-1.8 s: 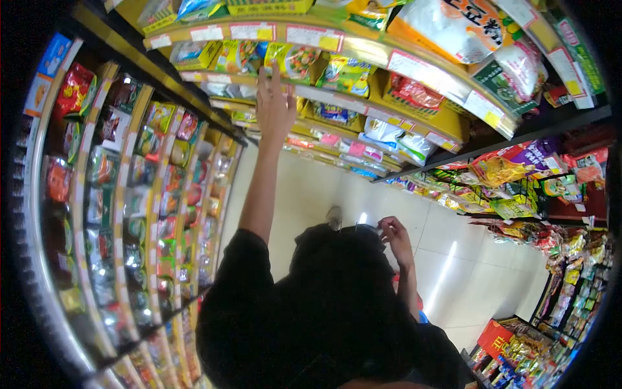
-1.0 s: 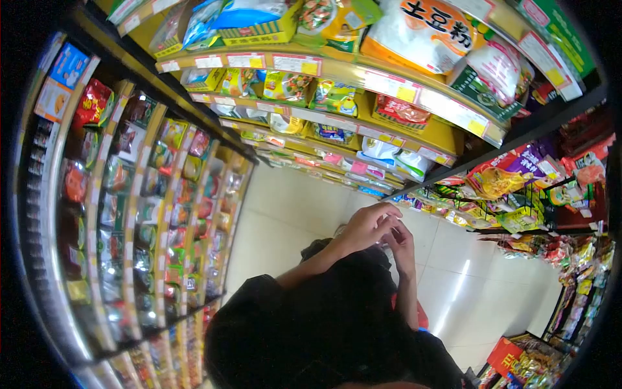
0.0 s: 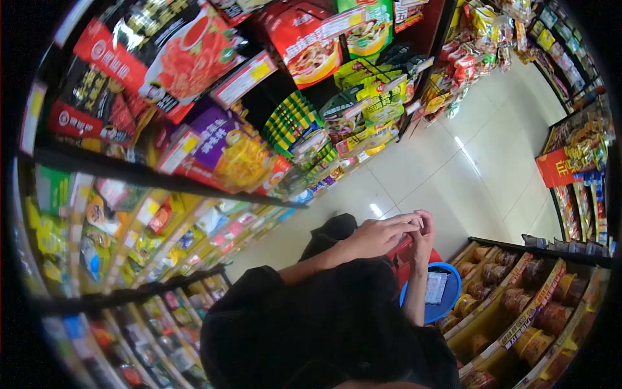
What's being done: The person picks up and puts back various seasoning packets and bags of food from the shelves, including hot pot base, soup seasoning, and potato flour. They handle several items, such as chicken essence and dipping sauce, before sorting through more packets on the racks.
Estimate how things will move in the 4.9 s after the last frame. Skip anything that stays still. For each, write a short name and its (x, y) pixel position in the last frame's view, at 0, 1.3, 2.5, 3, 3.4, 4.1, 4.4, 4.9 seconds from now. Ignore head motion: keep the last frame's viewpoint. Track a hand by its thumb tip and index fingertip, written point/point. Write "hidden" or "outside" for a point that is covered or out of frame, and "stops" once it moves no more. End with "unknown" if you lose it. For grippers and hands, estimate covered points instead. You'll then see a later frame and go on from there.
red and black tomato hot pot base packet: (170, 51) (170, 51) (170, 51) (155, 57) (288, 90) (305, 124) (291, 108) (284, 103)
left hand: (397, 234)/(415, 225) (439, 138)/(444, 138) (135, 124)/(124, 124) (148, 85)/(140, 88) (221, 205)/(197, 161) (288, 148)/(253, 142) (260, 99)/(250, 98) (245, 92)/(232, 91)
right hand: (411, 220)/(416, 214) (433, 137)/(432, 133) (360, 195)/(364, 194) (365, 167)/(368, 166) (363, 150)/(364, 150) (313, 112)/(307, 91) (284, 87)/(279, 71) (273, 75)/(272, 66)

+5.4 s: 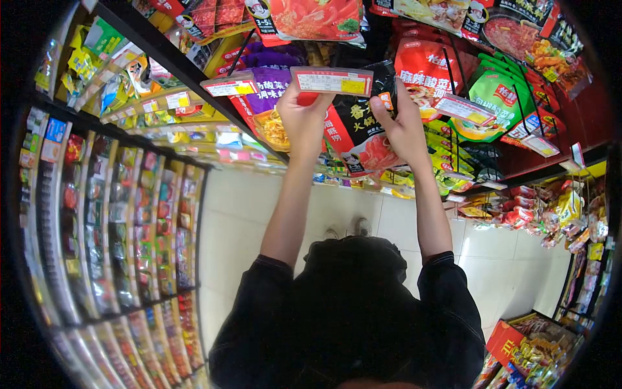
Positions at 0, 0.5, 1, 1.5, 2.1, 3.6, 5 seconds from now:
red and black tomato hot pot base packet: (358, 121) (359, 114) (344, 57) (313, 52) (313, 52) (313, 52) hidden
red and black tomato hot pot base packet: (309, 18) (309, 18) (309, 18) (309, 18) outside (348, 121) (346, 49)
left hand: (334, 86)/(323, 76) (332, 89)/(321, 71) (342, 212)/(345, 202) (323, 216)/(325, 213) (327, 235)/(329, 234) (342, 134)/(334, 98) (358, 176)/(357, 143)
right hand: (372, 96)/(379, 85) (369, 84)/(378, 76) (367, 29)/(378, 29) (367, 135)/(358, 133) outside (381, 120)/(394, 89) (372, 40)/(386, 22)

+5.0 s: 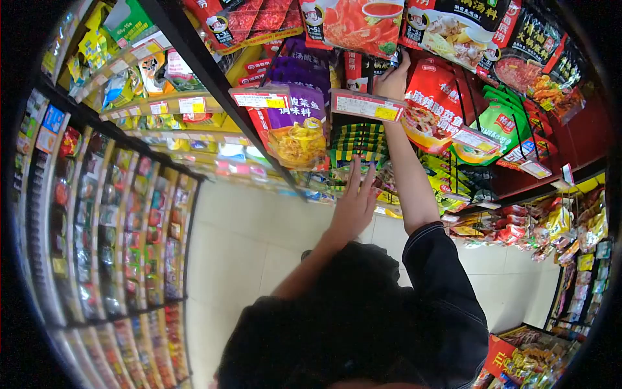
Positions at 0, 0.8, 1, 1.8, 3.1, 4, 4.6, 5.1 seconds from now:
black clear broth hot pot soup packet: (457, 24) (457, 24) (457, 24) (536, 101) (382, 133) (384, 121) (371, 76) (373, 75)
left hand: (371, 195)/(372, 164) (344, 231)/(353, 229) (250, 284)/(285, 294) outside (378, 145)/(376, 117) (384, 125)/(380, 91) (383, 188)/(390, 170) (228, 71)/(226, 45)
right hand: (390, 67)/(405, 51) (524, 98)/(524, 83) (496, 31)/(508, 21) (574, 79)/(564, 67) (390, 152)/(396, 139) (387, 131)/(390, 122) (376, 91)/(388, 85) (371, 189)/(373, 179)

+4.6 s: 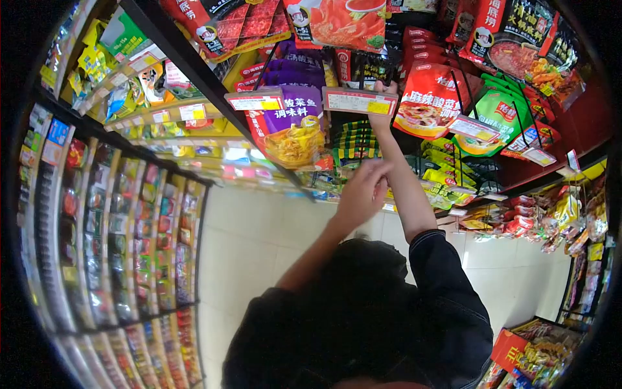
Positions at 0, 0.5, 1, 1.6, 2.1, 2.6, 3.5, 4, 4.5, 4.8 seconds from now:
red and black beef tallow hot pot base packet: (233, 18) (233, 18) (230, 4) (228, 8) outside outside (353, 201) (370, 161) (382, 142) (382, 141)
left hand: (384, 184)/(390, 165) (219, 78)/(215, 53) (236, 39)/(187, 26) (238, 41)/(187, 29) (267, 35)/(194, 24) (260, 23)/(202, 16) (311, 256)/(300, 224) (345, 175)/(341, 146) (372, 139)/(363, 110) (370, 140)/(361, 112)
right hand: (374, 87)/(385, 81) (374, 186)/(375, 175) (383, 207)/(378, 200) (376, 210)/(370, 207) (386, 218)/(379, 216) (380, 220)/(373, 220) (404, 205)/(391, 185) (387, 137)/(394, 121) (390, 120)/(396, 106) (389, 123)/(395, 111)

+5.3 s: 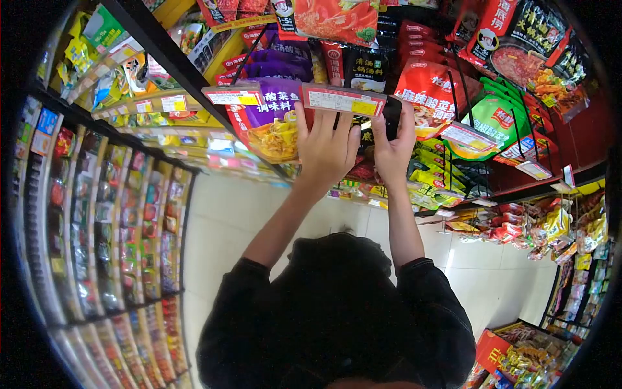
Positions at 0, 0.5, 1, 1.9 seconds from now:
red and black beef tallow hot pot base packet: (362, 134) (363, 107) (381, 67) (361, 67)
left hand: (356, 128)/(350, 99) (369, 99)/(362, 67) (372, 83)/(369, 53) (312, 216)/(317, 209)
right hand: (377, 112)/(386, 98) (374, 84)/(381, 83) (379, 166)/(374, 156) (561, 111)/(568, 97)

